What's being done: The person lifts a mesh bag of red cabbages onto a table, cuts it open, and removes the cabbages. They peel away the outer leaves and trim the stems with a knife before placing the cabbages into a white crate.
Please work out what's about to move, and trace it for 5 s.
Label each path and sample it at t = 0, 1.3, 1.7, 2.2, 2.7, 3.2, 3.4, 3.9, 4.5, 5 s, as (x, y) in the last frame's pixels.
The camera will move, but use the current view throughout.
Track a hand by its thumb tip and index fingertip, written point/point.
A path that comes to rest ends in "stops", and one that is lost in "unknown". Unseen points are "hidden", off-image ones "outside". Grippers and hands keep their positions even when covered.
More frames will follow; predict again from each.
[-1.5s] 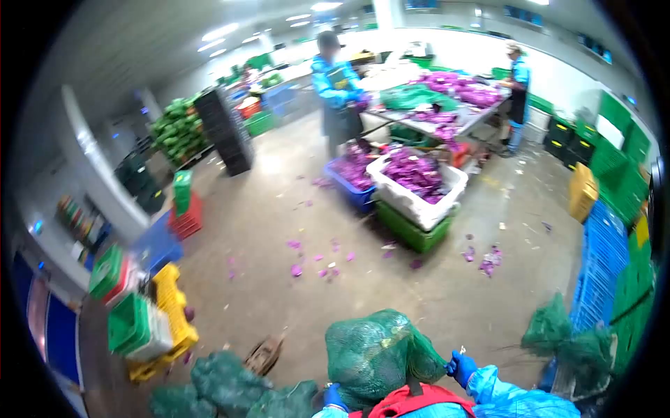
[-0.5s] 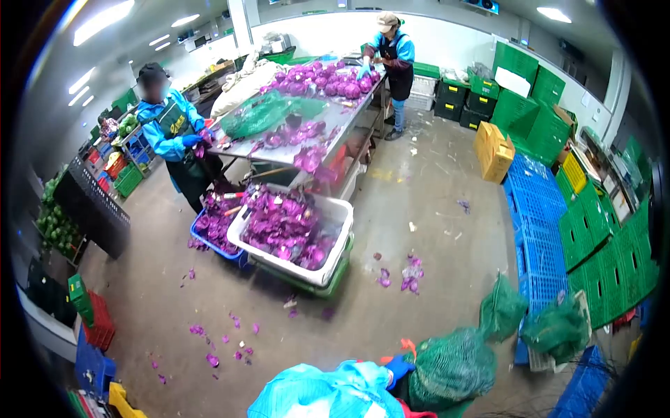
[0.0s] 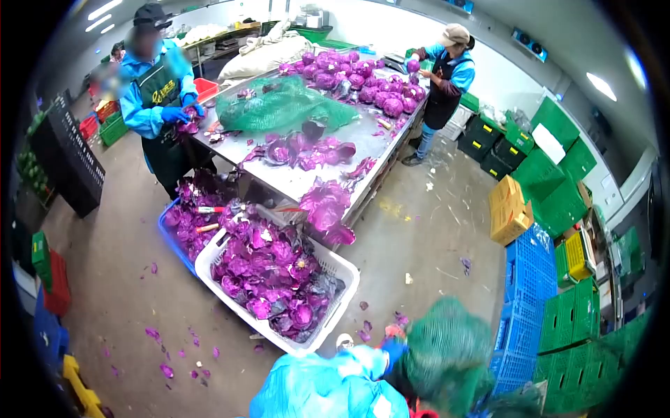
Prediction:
green mesh bag of red cabbages: hidden (318, 175) (314, 165) (305, 164) (284, 153) (294, 129) (295, 131) (291, 133) (286, 129) (292, 129)
wooden-handled knife: hidden (376, 133) (376, 133) (376, 133) (377, 133) (377, 133) (377, 134) (384, 123) (277, 104) (321, 104)

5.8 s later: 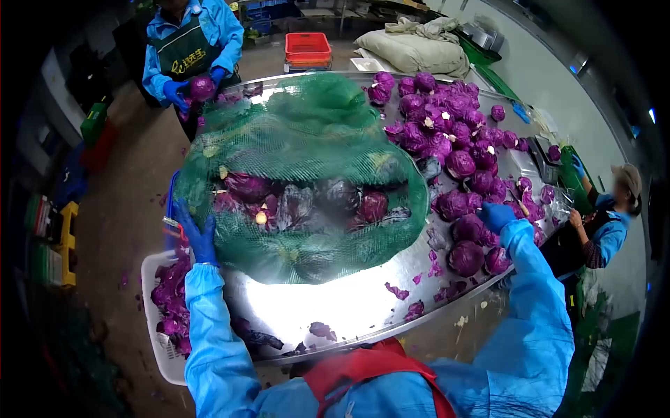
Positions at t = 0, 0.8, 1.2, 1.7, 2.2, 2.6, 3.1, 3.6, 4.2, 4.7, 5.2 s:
green mesh bag of red cabbages: (301, 204) (301, 200) (298, 190) (295, 189) (291, 199) stops
wooden-handled knife: hidden (414, 234) (237, 220) (120, 253) (309, 238) (366, 261) (298, 314) (251, 303) (273, 310) (275, 332) (270, 317)
red cabbage: hidden hidden hidden (220, 216) (220, 216) (226, 249) (245, 335) (240, 330) (240, 330) (250, 333) (249, 328)
left hand: (210, 216)/(182, 201) (237, 236)/(194, 228) (255, 255)/(208, 250) (252, 256)/(211, 248) (227, 254)/(188, 240) (236, 261)/(209, 238) (257, 347)/(228, 325) (253, 342)/(219, 322) (258, 352)/(240, 322) (264, 345)/(226, 325) (260, 337)/(224, 324)
right hand: (473, 213)/(477, 210) (418, 228)/(408, 242) (249, 211)/(238, 235) (119, 242)/(118, 259) (299, 238)/(300, 241) (365, 278)/(359, 281) (300, 316)/(299, 314) (258, 313)/(258, 306) (277, 322)/(278, 321) (283, 342)/(288, 338) (283, 332)/(282, 324)

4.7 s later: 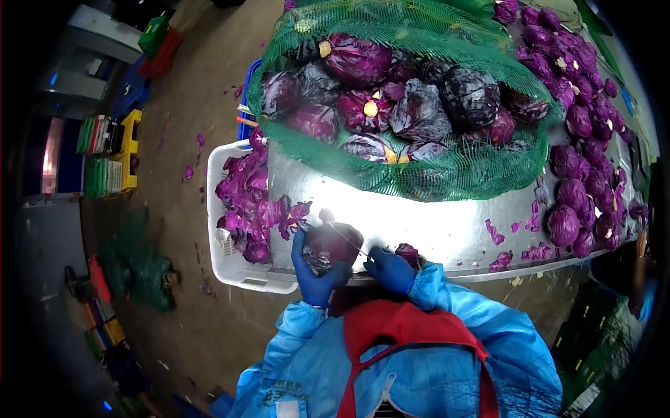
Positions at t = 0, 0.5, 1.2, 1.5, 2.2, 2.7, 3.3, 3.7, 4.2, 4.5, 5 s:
wooden-handled knife: (358, 249) (358, 230) (358, 203) (316, 228) (324, 193) (353, 211) (325, 223) (327, 233) (349, 192) (343, 221) (331, 214)
red cabbage: (332, 249) (330, 242) (307, 246) (307, 251) (313, 249) (302, 250) (316, 246) (316, 246) (312, 251) (313, 246) (313, 236)
left hand: (344, 265)/(304, 235) (341, 253)/(301, 233) (310, 251)/(285, 231) (310, 257)/(286, 235) (316, 257)/(295, 228) (310, 261)/(284, 237) (335, 259)/(290, 228) (337, 257)/(295, 229) (324, 266)/(292, 233) (316, 251)/(293, 221) (317, 247)/(299, 234)
right hand: (365, 263)/(371, 259) (364, 248)/(365, 238) (356, 226)/(358, 212) (324, 244)/(320, 224) (331, 199)/(335, 203) (344, 226)/(352, 211) (332, 243)/(336, 217) (337, 248)/(338, 219) (352, 204)/(354, 190) (340, 236)/(349, 219) (327, 242)/(329, 216)

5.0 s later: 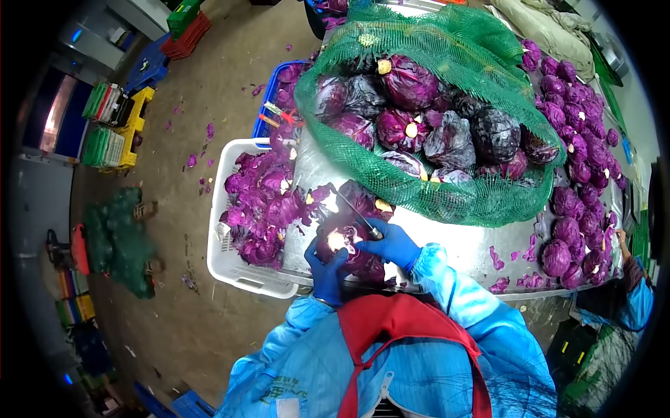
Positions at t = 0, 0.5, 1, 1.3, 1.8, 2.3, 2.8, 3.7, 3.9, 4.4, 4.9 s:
wooden-handled knife: (364, 220) (393, 211) (369, 242) (355, 230) (369, 222) (359, 212) (388, 207) (388, 220) (388, 225) (332, 229) (342, 221)
red cabbage: (341, 240) (332, 242) (342, 239) (342, 239) (348, 232) (345, 233) (330, 243) (342, 240) (322, 249) (309, 245) (309, 238)
left hand: (344, 251)/(323, 238) (333, 250)/(310, 232) (336, 243)/(324, 241) (345, 246)/(321, 234) (359, 239)/(324, 229) (345, 238)/(321, 234) (321, 240)/(309, 231) (333, 241)/(317, 238) (315, 247)/(288, 236) (312, 243)/(283, 225) (322, 249)/(287, 224)
right hand: (358, 246)/(360, 223) (390, 226)/(387, 212) (364, 251)/(369, 228) (358, 245)/(369, 218) (369, 236)/(374, 217) (367, 225)/(368, 209) (388, 221)/(390, 205) (388, 236)/(385, 217) (390, 243)/(387, 228) (339, 245)/(335, 226) (345, 233)/(344, 218)

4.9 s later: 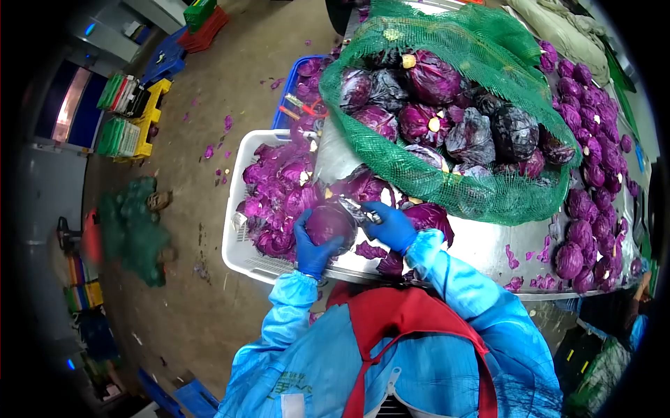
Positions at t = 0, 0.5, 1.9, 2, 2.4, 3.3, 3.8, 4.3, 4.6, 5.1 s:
wooden-handled knife: (363, 212) (372, 206) (349, 215) (359, 209) (351, 217) (368, 189) (357, 216) (353, 227) (353, 216) (346, 211)
red cabbage: (330, 228) (345, 231) (352, 246) (351, 244) (346, 250) (343, 237) (346, 234) (332, 237) (334, 233) (344, 249)
left hand: (343, 239)/(308, 212) (360, 250)/(325, 212) (357, 271)/(345, 222) (356, 271)/(344, 222) (352, 275)/(338, 228) (357, 259)/(328, 216) (364, 251)/(325, 216) (346, 251)/(311, 220) (349, 243)/(313, 217) (354, 267)/(328, 226)
right hand: (366, 224)/(366, 209) (376, 217)/(376, 214) (362, 227)/(364, 222) (371, 222)/(372, 217) (357, 230)/(358, 216) (372, 207)/(375, 196) (368, 229)/(369, 222) (357, 240)/(359, 221) (361, 229)/(361, 224) (342, 228)/(350, 219)

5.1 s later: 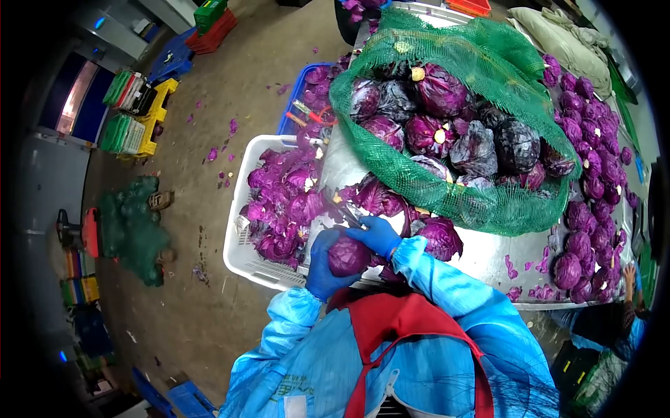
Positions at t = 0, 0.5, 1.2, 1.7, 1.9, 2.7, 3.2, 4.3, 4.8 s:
wooden-handled knife: (352, 218) (378, 202) (387, 225) (385, 210) (387, 217) (403, 209) (366, 226) (373, 218) (395, 200)
red cabbage: (349, 255) (348, 252) (335, 234) (341, 233) (351, 237) (358, 262) (359, 242) (372, 240) (349, 254)
left hand: (358, 273)/(334, 232) (348, 256)/(329, 227) (297, 236)/(328, 216) (309, 244)/(324, 222) (323, 242)/(331, 221) (332, 264)/(348, 241) (376, 261)/(337, 223) (390, 258)/(350, 222) (359, 270)/(323, 237)
right hand: (347, 234)/(355, 226) (379, 216)/(383, 217) (380, 235)/(388, 212) (374, 220)/(374, 216) (372, 230)/(367, 213) (400, 223)/(403, 221) (376, 243)/(379, 225) (383, 228)/(383, 221) (400, 212)/(399, 206)

